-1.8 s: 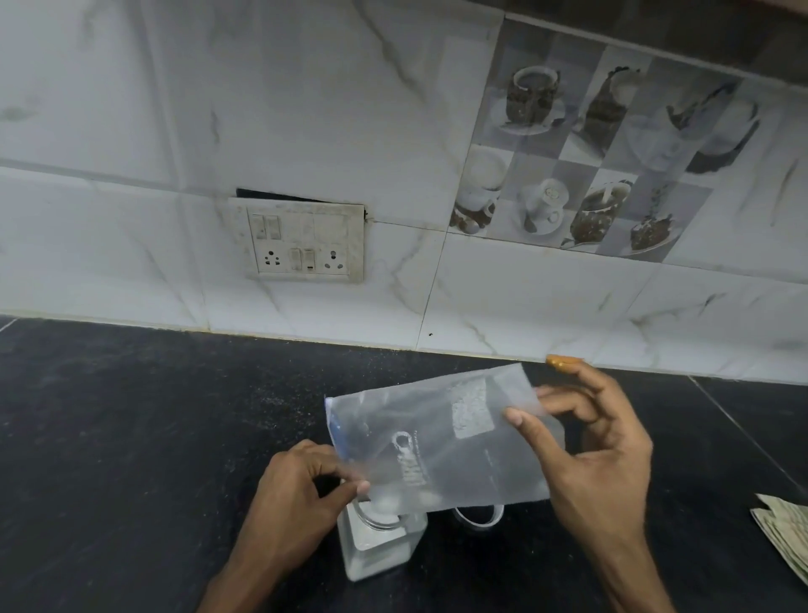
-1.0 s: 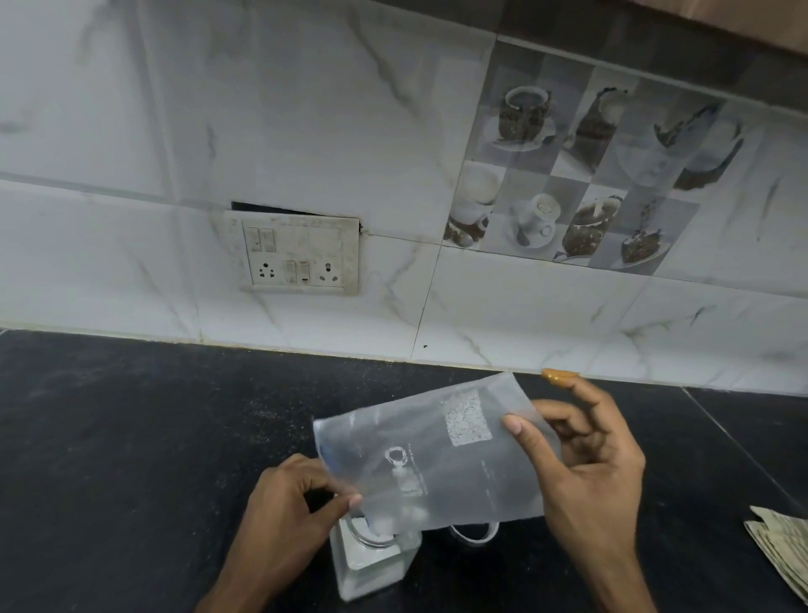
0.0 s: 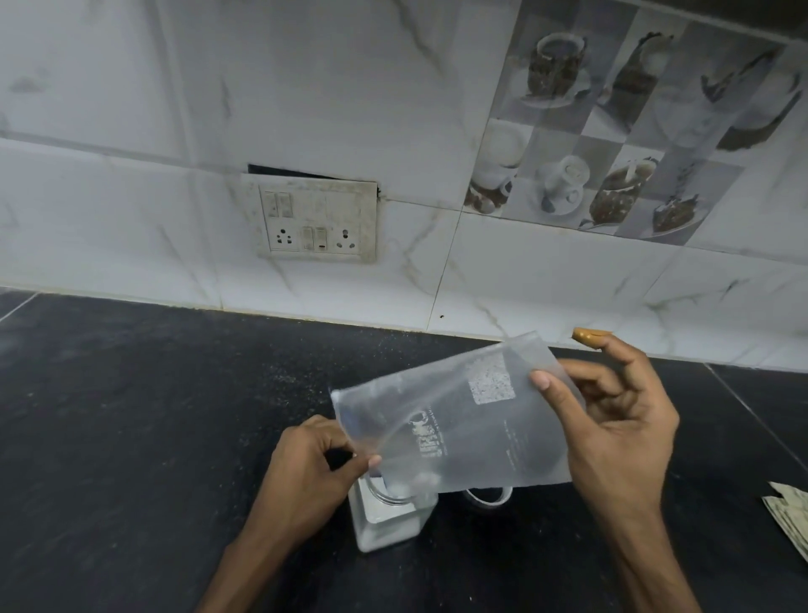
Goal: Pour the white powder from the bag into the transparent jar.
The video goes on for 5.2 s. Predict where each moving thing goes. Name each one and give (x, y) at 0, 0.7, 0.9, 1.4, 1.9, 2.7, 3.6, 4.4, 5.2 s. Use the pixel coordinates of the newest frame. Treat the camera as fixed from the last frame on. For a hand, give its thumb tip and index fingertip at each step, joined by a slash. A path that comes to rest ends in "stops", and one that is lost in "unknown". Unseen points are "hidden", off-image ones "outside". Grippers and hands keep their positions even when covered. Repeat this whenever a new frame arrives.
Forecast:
left hand: (379, 459)/(382, 446) (379, 465)/(385, 446) (378, 468)/(380, 463) (380, 468)/(389, 453) (380, 470)/(387, 456) (379, 471)/(386, 454) (377, 471)/(384, 452) (378, 473)/(385, 454) (379, 472)/(386, 460)
right hand: (533, 377)/(579, 333) (529, 455)/(540, 413) (521, 461)/(537, 417) (522, 452)/(536, 416) (522, 451)/(545, 418) (520, 452)/(551, 419) (524, 449)/(540, 417) (517, 458)/(541, 419) (534, 417)/(539, 400)

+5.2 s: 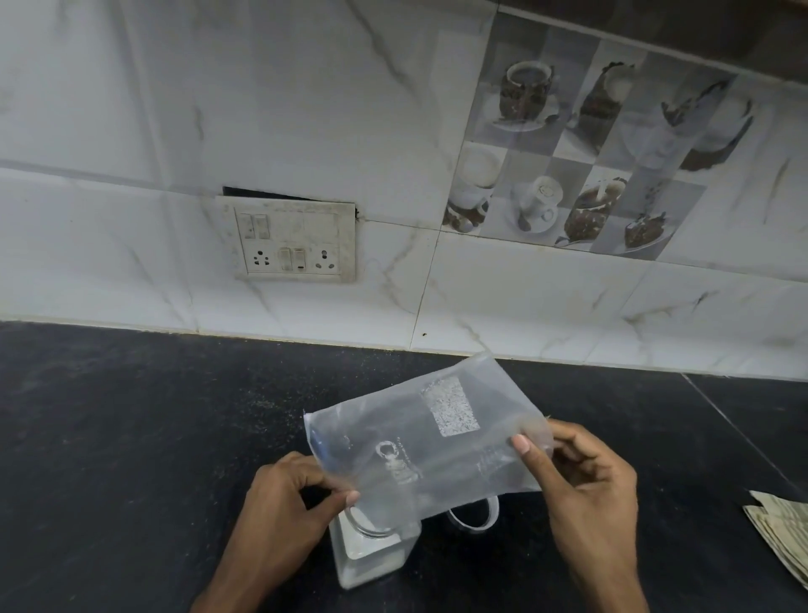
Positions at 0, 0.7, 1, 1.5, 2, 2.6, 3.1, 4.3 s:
translucent zip bag with blue seal: (427, 445) (428, 439) (436, 436) (431, 435) (418, 429) (425, 429) (424, 432) (428, 435)

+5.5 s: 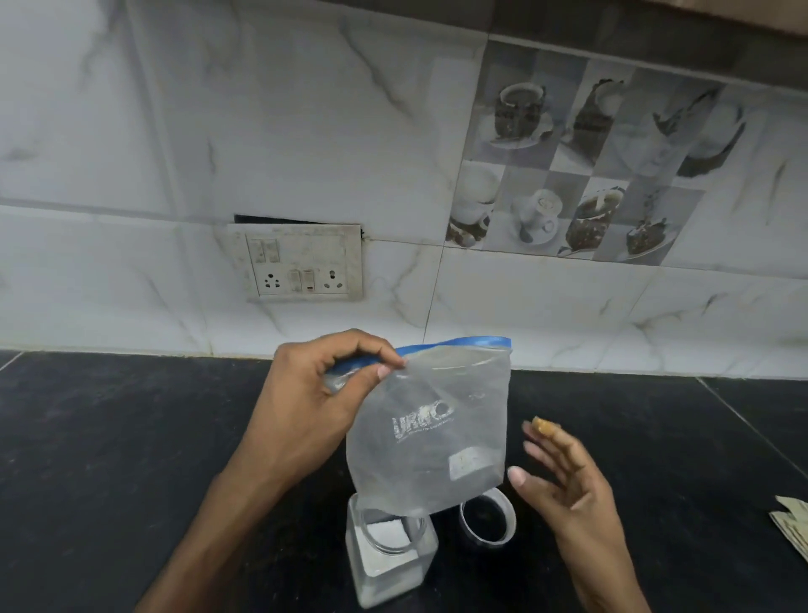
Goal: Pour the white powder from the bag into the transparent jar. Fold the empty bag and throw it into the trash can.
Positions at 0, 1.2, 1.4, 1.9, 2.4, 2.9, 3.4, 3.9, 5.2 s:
translucent zip bag with blue seal: (429, 425) (422, 435) (403, 420) (396, 490) (388, 400) (396, 402) (392, 414) (397, 398) (357, 422)
left hand: (383, 365)/(401, 363) (353, 434)/(353, 385) (342, 429)/(340, 388) (337, 415)/(346, 414) (338, 371)/(281, 319) (351, 400)/(335, 354) (325, 392)/(357, 391) (355, 403)/(380, 394) (345, 445)/(347, 416)
right hand: (507, 480)/(528, 423) (510, 407)/(548, 355) (463, 447)/(526, 354) (457, 476)/(464, 398) (408, 393)/(407, 385) (418, 395)/(418, 375) (437, 378)/(429, 396) (407, 404)/(420, 365) (418, 423)/(422, 407)

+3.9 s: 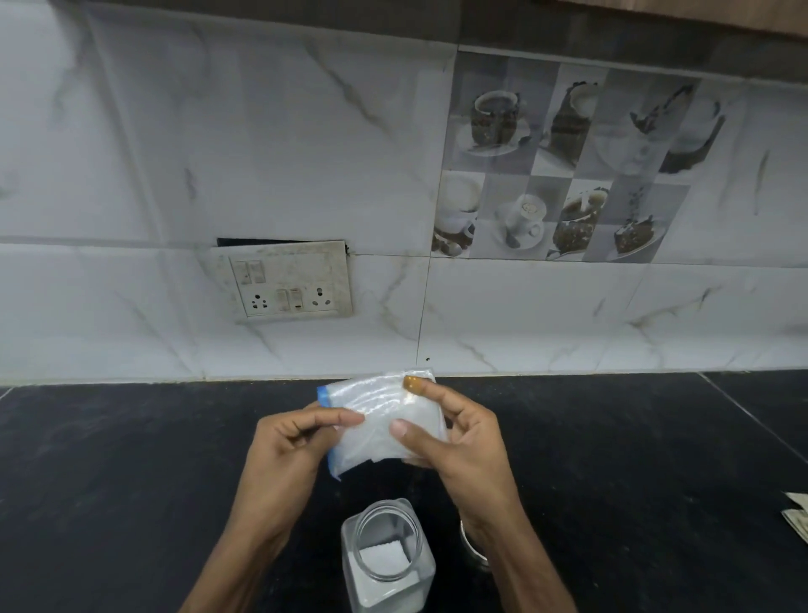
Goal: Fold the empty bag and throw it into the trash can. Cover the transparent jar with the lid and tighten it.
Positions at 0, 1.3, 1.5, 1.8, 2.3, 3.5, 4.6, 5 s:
translucent zip bag with blue seal: (381, 420) (338, 449) (267, 533) outside outside outside hidden hidden
transparent square jar: (388, 560) (388, 560) (388, 560) (388, 560) (388, 560) (388, 560) (395, 565) (390, 526)
round metal-rimmed lid: (472, 547) (472, 547) (472, 547) (472, 547) (472, 547) (472, 547) (472, 547) (479, 521)
left hand: (341, 426)/(363, 416) (328, 472)/(328, 442) (251, 559)/(247, 527) outside outside outside (420, 589)/(388, 495) (414, 552)/(393, 468)
right hand: (392, 425)/(403, 384) (404, 445)/(406, 428) (370, 548)/(373, 517) outside outside outside (455, 543)/(464, 530) (442, 526)/(487, 470)

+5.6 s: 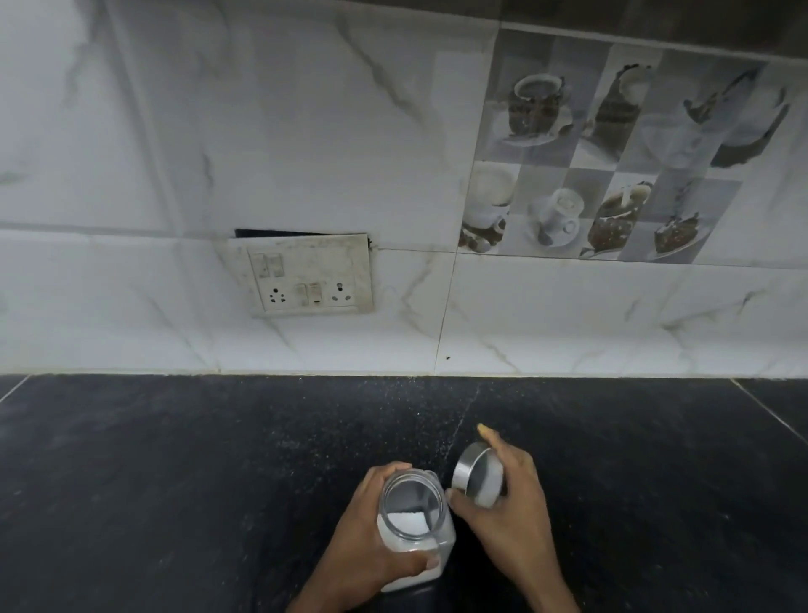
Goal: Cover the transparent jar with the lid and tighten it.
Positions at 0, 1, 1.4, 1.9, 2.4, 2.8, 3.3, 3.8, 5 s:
round metal-rimmed lid: (477, 475) (413, 503) (414, 499) (411, 499) stops
left hand: (436, 564)/(417, 472) (441, 556)/(409, 471) (430, 559)/(396, 470) (433, 549)/(399, 470) (436, 553)/(401, 471) (436, 548)/(403, 471) (436, 562)/(402, 474) (436, 557)/(406, 475) (430, 561)/(400, 472)
right hand: (444, 499)/(474, 428) (381, 542)/(417, 477) (409, 532)/(448, 468) (381, 533)/(419, 458) (373, 524)/(414, 434) (377, 522)/(404, 435) (367, 515)/(419, 442) (380, 524)/(402, 468) (381, 532)/(407, 492)

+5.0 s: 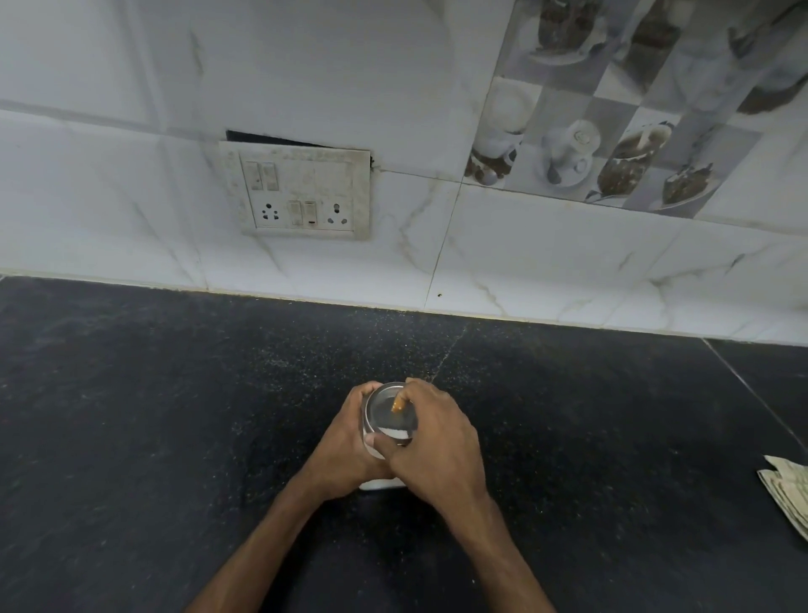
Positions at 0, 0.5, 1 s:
transparent square jar: (386, 442) (384, 446) (383, 407)
round metal-rimmed lid: (393, 413) (389, 415) (388, 378)
left hand: (411, 466)/(388, 390) (406, 455)/(388, 394) (404, 413)/(393, 355)
right hand: (367, 437)/(395, 405) (362, 421)/(371, 391) (365, 377)/(378, 357)

